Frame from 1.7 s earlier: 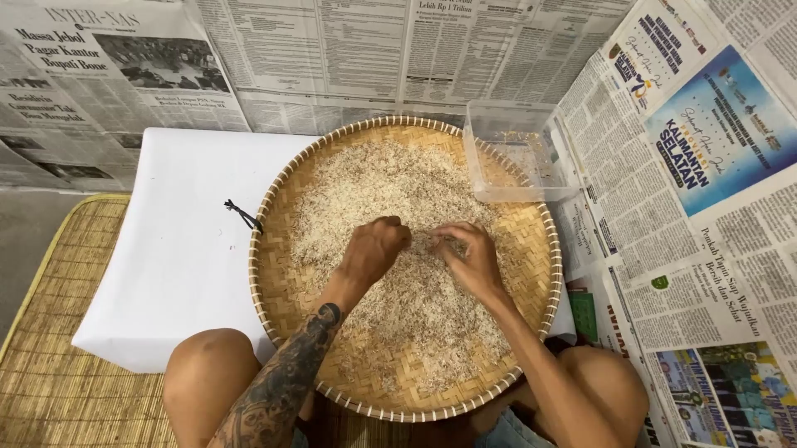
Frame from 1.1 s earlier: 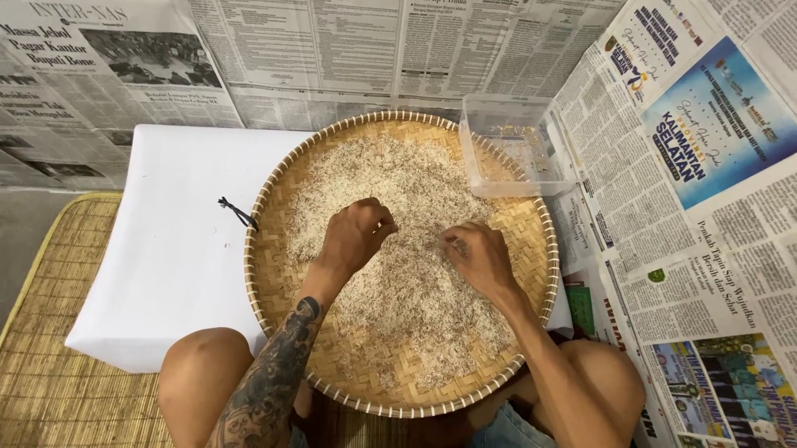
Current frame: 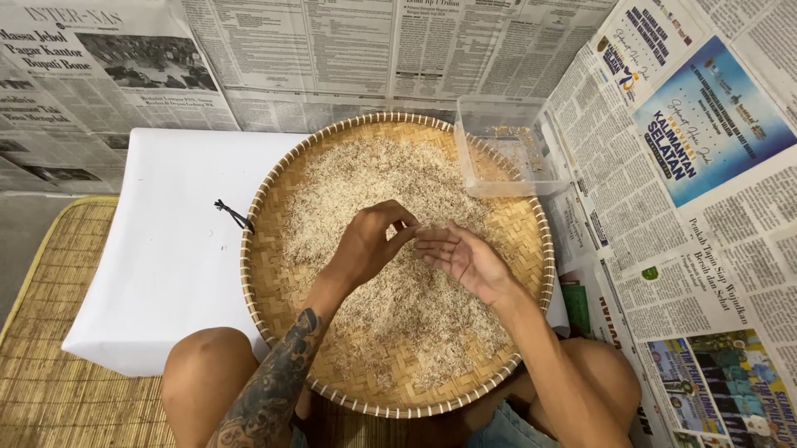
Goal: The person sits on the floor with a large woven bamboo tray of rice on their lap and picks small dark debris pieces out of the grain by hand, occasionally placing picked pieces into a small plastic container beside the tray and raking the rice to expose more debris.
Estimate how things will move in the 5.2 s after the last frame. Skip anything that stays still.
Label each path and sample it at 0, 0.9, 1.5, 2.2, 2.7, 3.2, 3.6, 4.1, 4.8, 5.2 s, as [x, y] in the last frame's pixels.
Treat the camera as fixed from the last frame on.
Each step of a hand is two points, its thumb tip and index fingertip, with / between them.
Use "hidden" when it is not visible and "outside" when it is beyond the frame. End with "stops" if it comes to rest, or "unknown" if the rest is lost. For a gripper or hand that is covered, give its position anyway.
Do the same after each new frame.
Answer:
left hand: [416, 233]/[416, 231] [409, 235]/[414, 231] [409, 224]/[408, 222] [417, 231]/[414, 223] [395, 206]/[389, 192] [370, 197]/[369, 190] [366, 218]/[370, 210] [383, 244]/[385, 239] [395, 231]/[390, 232] [400, 221]/[400, 219]
right hand: [448, 220]/[423, 231] [464, 213]/[418, 231] [452, 225]/[431, 220] [454, 218]/[424, 225] [557, 107]/[554, 93] [411, 241]/[377, 235] [438, 238]/[434, 227] [411, 244]/[412, 240] [436, 238]/[434, 234] [448, 217]/[443, 218]

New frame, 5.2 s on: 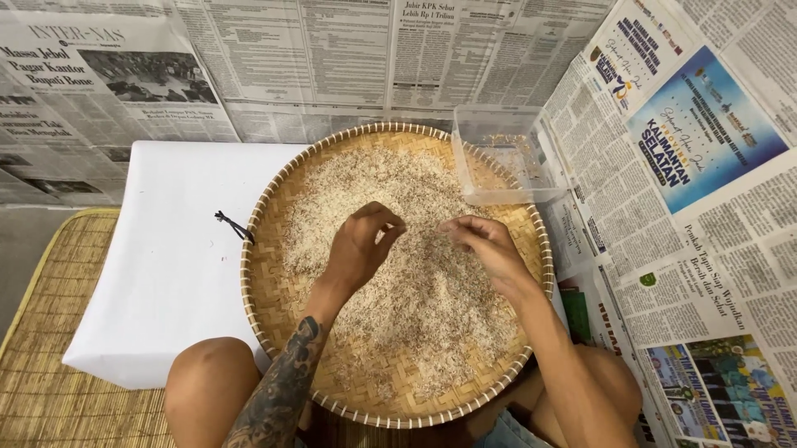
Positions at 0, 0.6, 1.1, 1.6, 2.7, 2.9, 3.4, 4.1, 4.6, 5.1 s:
left hand: [401, 231]/[402, 229] [429, 242]/[433, 239] [423, 233]/[425, 231] [420, 233]/[426, 237] [451, 277]/[444, 243] [403, 257]/[400, 244] [359, 195]/[333, 184] [433, 293]/[439, 253] [343, 266]/[327, 245] [353, 265]/[339, 243]
right hand: [448, 227]/[443, 227] [440, 240]/[436, 240] [441, 242]/[440, 230] [446, 238]/[444, 231] [435, 201]/[432, 189] [400, 182]/[397, 169] [389, 244]/[399, 234] [465, 243]/[458, 235] [453, 252]/[471, 235] [482, 259]/[486, 252]

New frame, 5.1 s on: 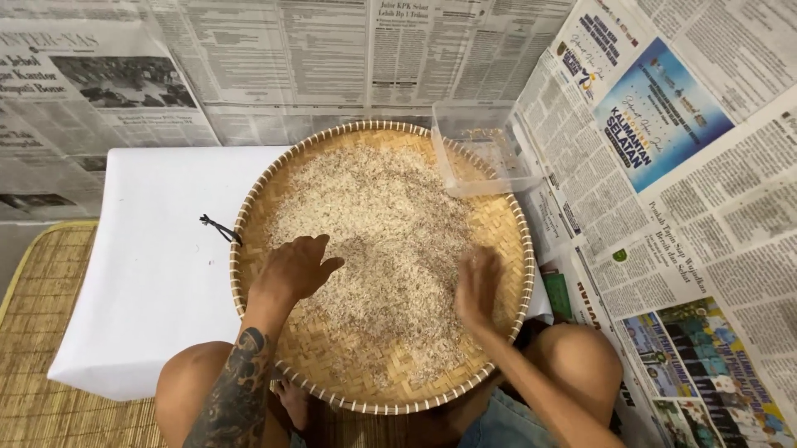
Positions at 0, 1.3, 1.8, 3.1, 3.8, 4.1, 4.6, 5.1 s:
left hand: [338, 264]/[323, 244] [330, 251]/[336, 238] [351, 254]/[358, 245] [337, 258]/[307, 238] [340, 322]/[336, 330] [328, 302]/[326, 312] [338, 292]/[325, 283] [341, 273]/[307, 276]
right hand: [462, 251]/[466, 245] [417, 253]/[412, 247] [385, 244]/[381, 241] [387, 272]/[385, 269] [397, 274]/[393, 273] [368, 328]/[370, 330] [377, 289]/[375, 289] [411, 246]/[411, 244]

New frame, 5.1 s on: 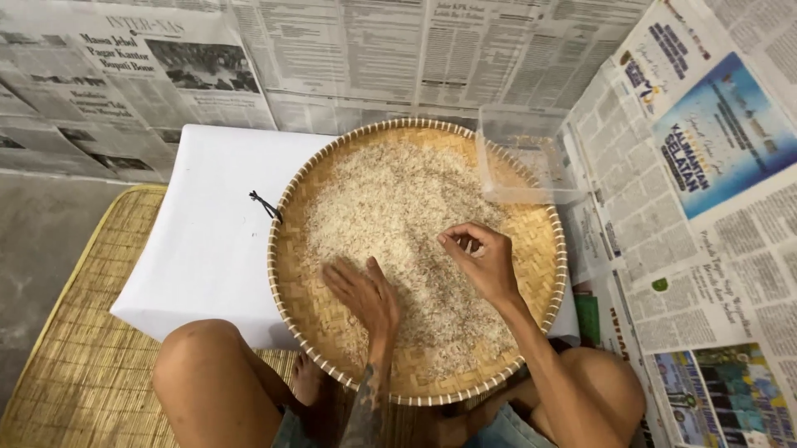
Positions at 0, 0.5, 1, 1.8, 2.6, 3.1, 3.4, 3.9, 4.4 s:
left hand: [368, 258]/[336, 257] [383, 201]/[362, 192] [437, 214]/[395, 204] [448, 229]/[415, 203] [415, 222]/[421, 218] [376, 200]/[384, 192] [357, 201]/[356, 192] [343, 235]/[339, 218] [363, 232]/[364, 232]
right hand: [441, 240]/[440, 238] [453, 232]/[454, 230] [458, 227]/[457, 225] [486, 209]/[488, 208] [522, 193]/[517, 189] [520, 162]/[515, 160] [530, 143]/[546, 154] [385, 234]/[390, 232] [414, 234]/[418, 234]

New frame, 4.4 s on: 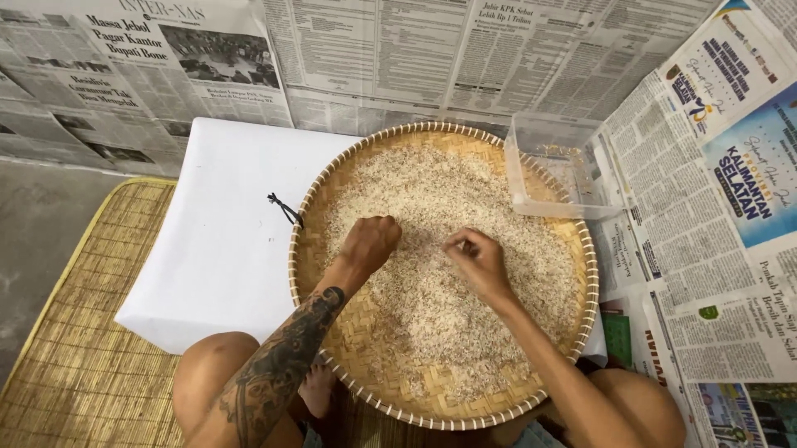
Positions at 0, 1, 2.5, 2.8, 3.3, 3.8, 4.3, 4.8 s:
left hand: [383, 242]/[384, 241] [444, 233]/[448, 239] [453, 236]/[462, 220] [431, 242]/[437, 216] [460, 253]/[444, 214] [409, 254]/[416, 239] [370, 251]/[364, 229] [376, 248]/[369, 226]
right hand: [442, 249]/[445, 248] [459, 247]/[459, 237] [519, 214]/[510, 208] [582, 165]/[590, 145] [539, 249]/[534, 245] [433, 292]/[422, 288] [413, 277]/[422, 245] [407, 304]/[413, 257]

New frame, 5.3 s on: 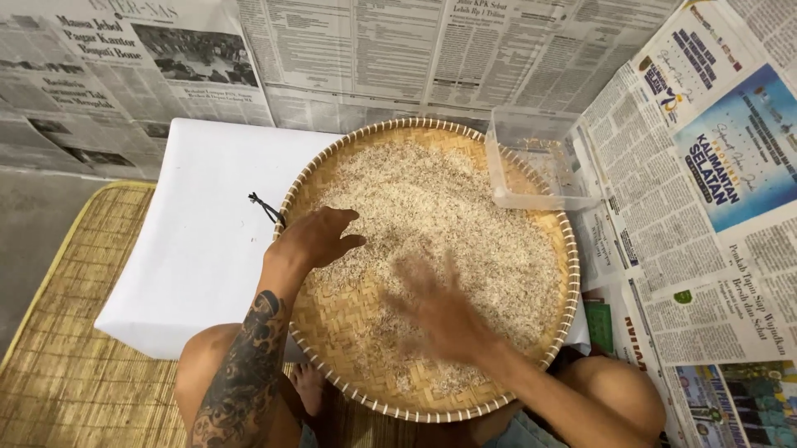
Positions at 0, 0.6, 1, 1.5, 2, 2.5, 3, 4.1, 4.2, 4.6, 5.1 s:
left hand: [361, 245]/[357, 224] [363, 245]/[359, 224] [362, 246]/[358, 224] [381, 247]/[385, 231] [379, 247]/[379, 236] [375, 249]/[376, 234] [366, 248]/[365, 236] [395, 236]/[396, 236] [395, 235]/[397, 234] [404, 226]/[404, 226] [448, 227]/[450, 224]
right hand: [391, 347]/[372, 284] [361, 349]/[355, 280] [390, 273]/[408, 215] [447, 252]/[459, 214] [377, 341]/[361, 288] [388, 325]/[378, 264] [363, 343]/[348, 279] [445, 251]/[445, 238] [443, 243]/[442, 234] [438, 225]/[437, 224] [471, 228]/[462, 227]

